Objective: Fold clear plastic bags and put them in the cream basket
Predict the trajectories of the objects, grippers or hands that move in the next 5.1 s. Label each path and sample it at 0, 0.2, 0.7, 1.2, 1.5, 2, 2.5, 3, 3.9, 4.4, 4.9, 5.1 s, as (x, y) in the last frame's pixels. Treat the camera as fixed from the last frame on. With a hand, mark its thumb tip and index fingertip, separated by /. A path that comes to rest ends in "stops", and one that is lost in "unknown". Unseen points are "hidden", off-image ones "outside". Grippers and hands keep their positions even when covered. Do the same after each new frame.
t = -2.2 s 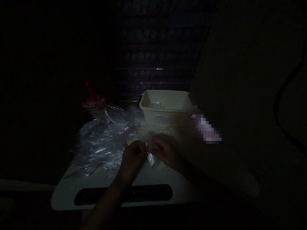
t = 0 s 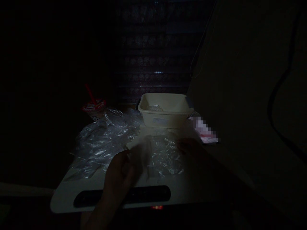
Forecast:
clear plastic bag: (158, 157) (163, 159) (155, 167) (158, 166) (158, 168) (161, 168) (159, 168) (160, 169) (160, 168) (160, 167) (161, 167) (160, 164)
left hand: (135, 164)/(135, 153) (154, 171)/(160, 161) (165, 187)/(162, 170) (177, 210)/(176, 182) (179, 211)/(178, 182) (183, 208)/(180, 178) (156, 180)/(147, 163) (167, 187)/(161, 166) (166, 192)/(162, 168) (157, 164)/(154, 151) (159, 157)/(160, 146) (159, 151)/(160, 144)
right hand: (176, 144)/(181, 151) (175, 142)/(175, 145) (171, 176)/(163, 169) (181, 155)/(174, 146) (169, 166)/(162, 152) (174, 155)/(167, 146) (171, 163)/(167, 150) (173, 173)/(163, 165) (158, 148)/(153, 139) (168, 157)/(162, 148) (166, 144)/(162, 143) (163, 137)/(160, 136)

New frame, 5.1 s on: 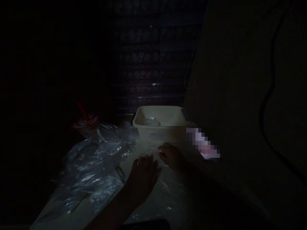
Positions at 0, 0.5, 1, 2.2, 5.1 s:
clear plastic bag: (158, 187) (155, 178) (154, 180) (156, 181) (159, 188)
left hand: (156, 170)/(157, 161) (153, 153)/(156, 149) stops
right hand: (160, 153)/(158, 151) (159, 152)/(157, 154) (159, 153)/(156, 147) (159, 153)/(156, 147) (142, 160)/(138, 157)

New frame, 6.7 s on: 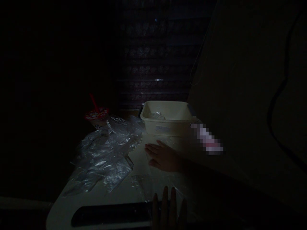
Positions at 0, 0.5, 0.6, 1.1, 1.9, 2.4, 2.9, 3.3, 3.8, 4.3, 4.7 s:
left hand: (185, 213)/(186, 201) (184, 209)/(186, 195) (185, 209)/(187, 196) (187, 218)/(187, 196) outside/(190, 199) outside/(190, 198) outside/(189, 197) outside/(189, 198) outside/(193, 201) outside/(191, 204) outside/(192, 208)
right hand: (149, 163)/(145, 151) (147, 169)/(143, 154) (146, 170)/(142, 160) (142, 178)/(139, 177) (136, 166)/(134, 165) (137, 162)/(135, 158) (141, 179)/(135, 157) (133, 166)/(133, 145) (182, 181)/(173, 167) (189, 165)/(184, 151) (180, 165)/(173, 151)

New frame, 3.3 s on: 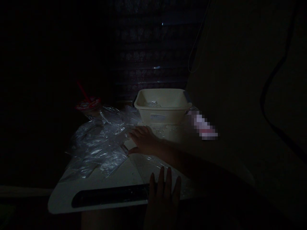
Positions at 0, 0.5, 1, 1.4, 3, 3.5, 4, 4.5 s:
left hand: (185, 211)/(182, 179) (184, 210)/(185, 181) (184, 215)/(183, 184) (180, 218)/(184, 188) unknown
right hand: (128, 154)/(128, 134) (176, 165)/(168, 153) (184, 151)/(179, 138) (175, 151)/(169, 139) (148, 148)/(143, 143) (155, 147)/(152, 148) (153, 146)/(150, 147) (152, 146)/(150, 147)

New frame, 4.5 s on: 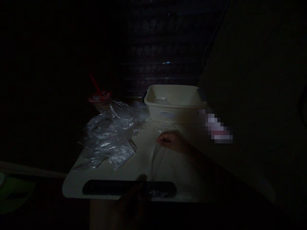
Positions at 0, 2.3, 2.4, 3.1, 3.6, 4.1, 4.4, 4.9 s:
right hand: (159, 143)/(157, 144) (162, 143)/(161, 146) (163, 143)/(162, 146) (164, 142)/(162, 146) (165, 141)/(163, 146) (169, 141)/(167, 146) (168, 140)/(166, 146) (173, 136)/(169, 141)

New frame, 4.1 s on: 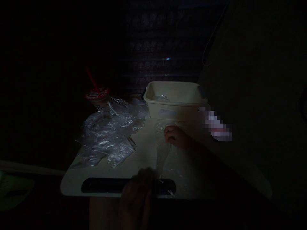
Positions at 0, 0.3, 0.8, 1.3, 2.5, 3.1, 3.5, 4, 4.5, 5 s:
left hand: (149, 194)/(154, 178) (157, 176)/(162, 160) (165, 183)/(165, 161) (167, 186)/(166, 162) (167, 217)/(171, 188) (176, 205)/(183, 186) (194, 190)/(198, 174) (197, 191)/(196, 176) (175, 162)/(179, 149) (174, 160)/(173, 147)
right hand: (168, 139)/(167, 144) (168, 138)/(166, 143) (173, 133)/(168, 138) (154, 151)/(152, 134) (163, 132)/(158, 125) (199, 140)/(197, 139) (199, 141)/(198, 141) (181, 141)/(178, 134) (177, 139)/(174, 139) (189, 144)/(185, 145)

